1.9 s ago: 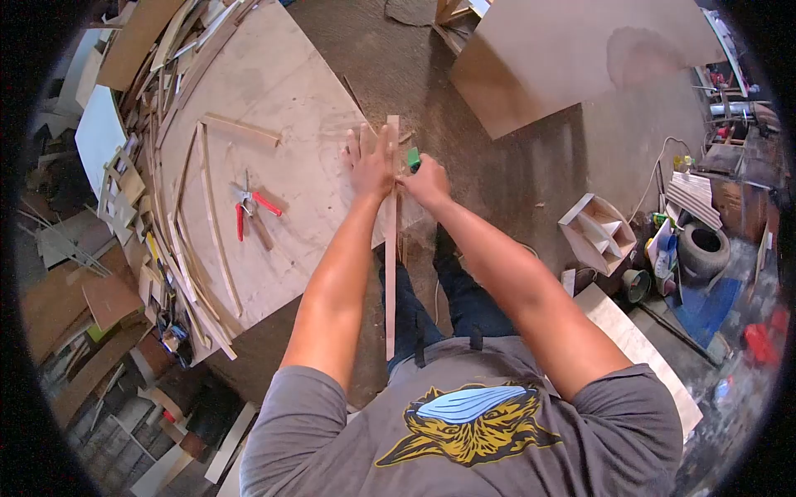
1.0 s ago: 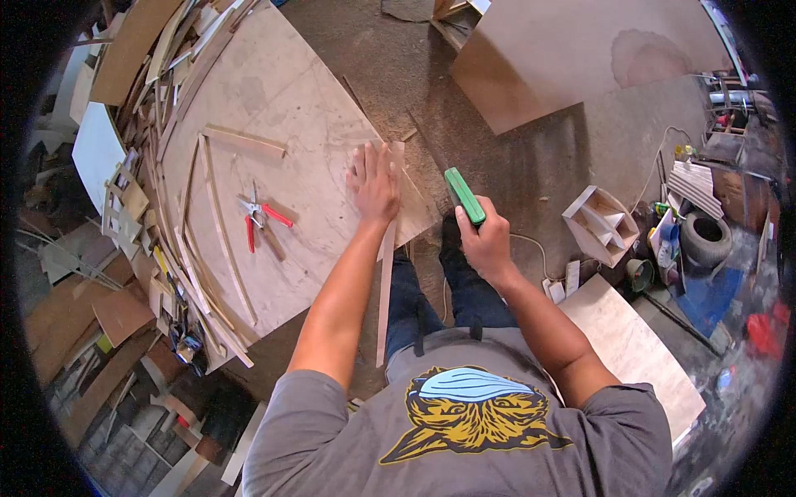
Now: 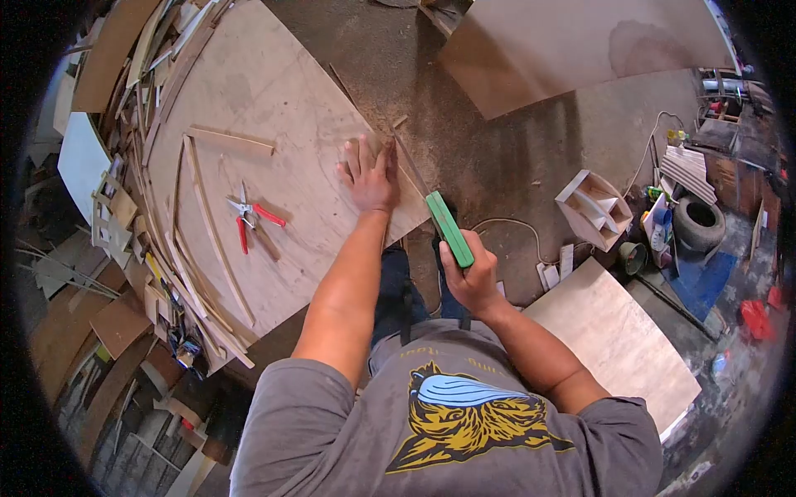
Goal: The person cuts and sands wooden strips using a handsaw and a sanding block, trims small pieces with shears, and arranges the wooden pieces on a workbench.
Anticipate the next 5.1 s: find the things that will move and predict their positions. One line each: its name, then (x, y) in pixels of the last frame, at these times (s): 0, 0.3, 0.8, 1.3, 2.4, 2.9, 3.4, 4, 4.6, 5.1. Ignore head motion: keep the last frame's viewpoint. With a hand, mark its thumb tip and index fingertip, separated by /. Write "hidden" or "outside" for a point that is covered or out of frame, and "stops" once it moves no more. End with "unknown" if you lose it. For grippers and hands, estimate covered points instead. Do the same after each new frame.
handsaw with green handle: (428, 195) (427, 195) (422, 211) (420, 194) (418, 184) (412, 162) (410, 170) (415, 160) (415, 159) (403, 138)
left hand: (389, 162)/(388, 145) (390, 162)/(387, 146) (392, 161)/(389, 144) (390, 162)/(387, 149) (389, 160)/(387, 143) (393, 164)/(388, 149) (393, 152)/(366, 133) stops
right hand: (444, 245)/(452, 235) (441, 247)/(448, 239) (435, 260)/(443, 257) (432, 242)/(440, 238) (426, 220)/(438, 221) (424, 202)/(436, 203) (425, 226)/(436, 222) (430, 204)/(441, 205) (429, 203)/(438, 202) (419, 185)/(432, 186)

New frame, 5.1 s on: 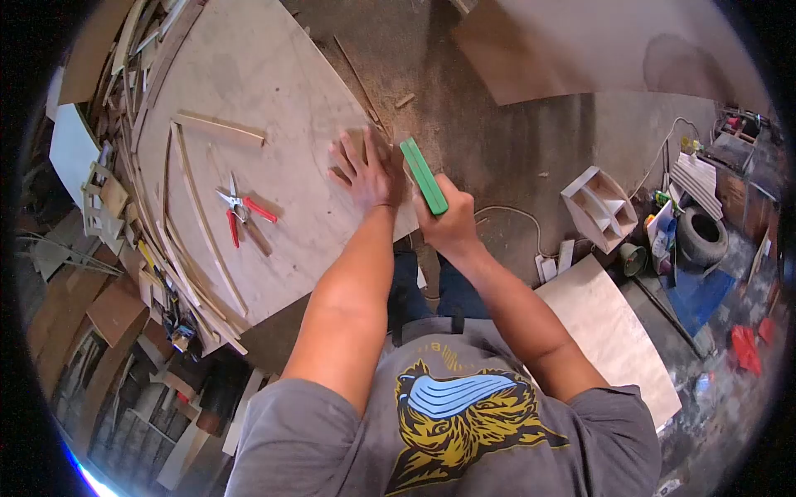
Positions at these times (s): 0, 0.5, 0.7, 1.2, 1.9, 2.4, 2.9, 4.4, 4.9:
handsaw with green handle: (405, 144) (423, 177) (425, 182) (406, 142) (421, 169) (455, 187) (453, 183) (307, 148) (307, 148)
long wooden strip: hidden hidden hidden hidden hidden (394, 143) (370, 262) (234, 320) (227, 337)
left hand: (397, 150)/(366, 126) (398, 152)/(366, 130) (396, 150)/(365, 129) (395, 151)/(366, 128) (395, 151)/(366, 130) (392, 150)/(365, 129) (373, 162)/(365, 163) (214, 280)/(224, 272) (195, 288)/(218, 284)
right hand: (421, 200)/(435, 202) (436, 227)/(445, 227) (442, 233)/(448, 231) (425, 196)/(436, 197) (435, 216)/(446, 215) (468, 232)/(480, 232) (473, 251)/(484, 246) (234, 230)/(238, 197) (236, 222)/(240, 227)

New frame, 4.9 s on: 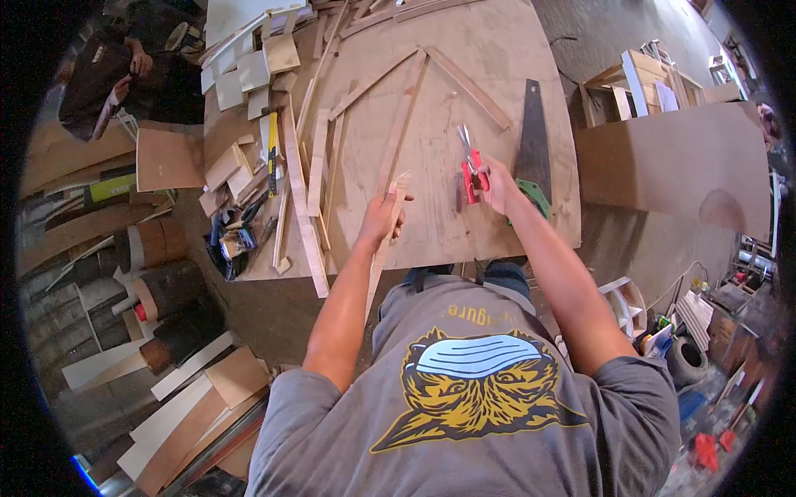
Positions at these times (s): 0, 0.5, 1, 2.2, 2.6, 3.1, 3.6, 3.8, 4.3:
long wooden strip: (379, 258) (385, 210) (349, 242) (364, 207) (372, 206) (400, 173) (414, 128) (437, 115) (459, 139)
red-handled shears: (473, 164) (452, 170) (427, 171) (435, 154) stops
left hand: (392, 186)/(410, 201) (388, 183)/(403, 202) (373, 188)/(386, 208) (369, 162)/(385, 177) (389, 154)/(398, 176) (403, 154)/(413, 172) (438, 73)/(421, 84) (457, 37)/(446, 54) (460, 116)/(453, 120)
right hand: (476, 163)/(467, 170) (449, 196)/(452, 172) (446, 181)/(440, 155) (432, 168)/(456, 147) (404, 152)/(403, 154) (443, 118)/(442, 116) (417, 182)/(421, 165) (430, 165)/(429, 158) (468, 160)/(466, 159)

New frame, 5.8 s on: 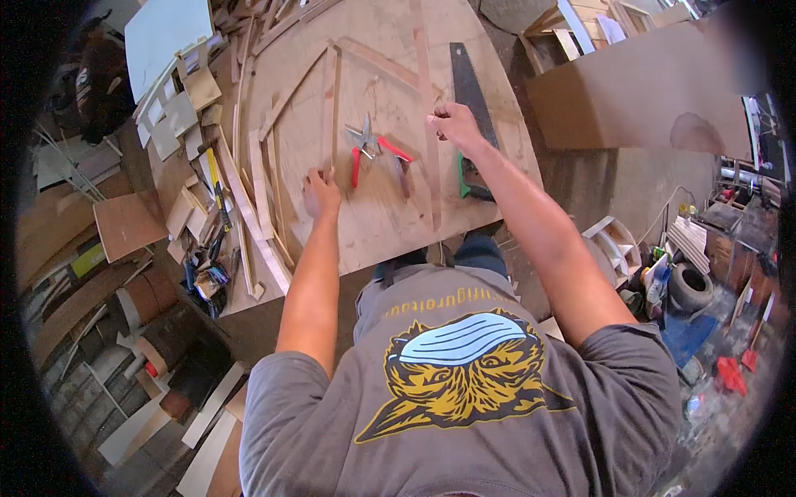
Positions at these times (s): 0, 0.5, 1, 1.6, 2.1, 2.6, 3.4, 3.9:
long wooden strip: (429, 118) (442, 121) (451, 123) (455, 121) (451, 120) (456, 112) (454, 109) (445, 104)
long wooden strip: (328, 130) (317, 166) (314, 165) (312, 163) (308, 162) (316, 158) (313, 156) (304, 155)
right hand: (429, 119)/(431, 120) (444, 130)/(447, 130) (450, 132)/(451, 133) (452, 138)/(463, 132) (449, 139)/(468, 130) (458, 138)/(467, 133) (459, 132)/(464, 124) (448, 130)/(456, 123)

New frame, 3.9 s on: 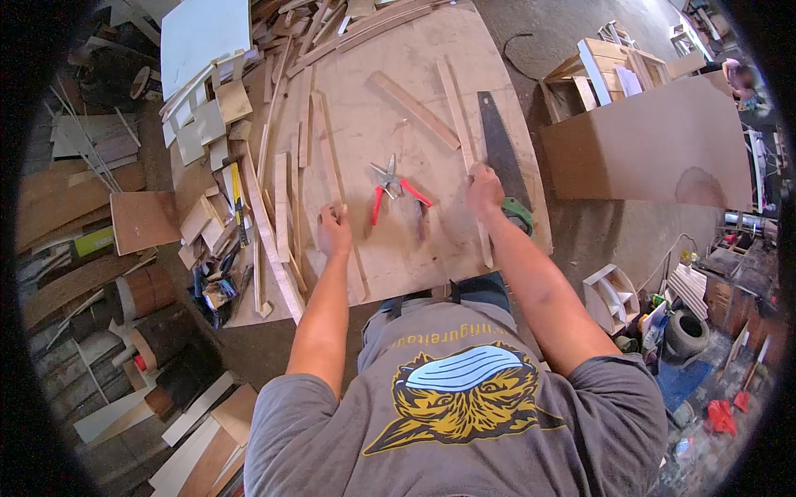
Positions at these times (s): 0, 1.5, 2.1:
long wooden strip: (469, 155) (460, 138) (460, 138)
long wooden strip: (337, 194) (324, 169) (324, 169)
short wooden strip: (415, 109) (416, 105) (427, 128)
short wooden strip: (306, 117) (303, 117) (320, 138)
left hand: (343, 208)/(332, 207) (315, 160)/(300, 155) (340, 174)/(339, 179)
right hand: (468, 179)/(476, 173) (439, 158)/(441, 147) (438, 165)/(444, 163)

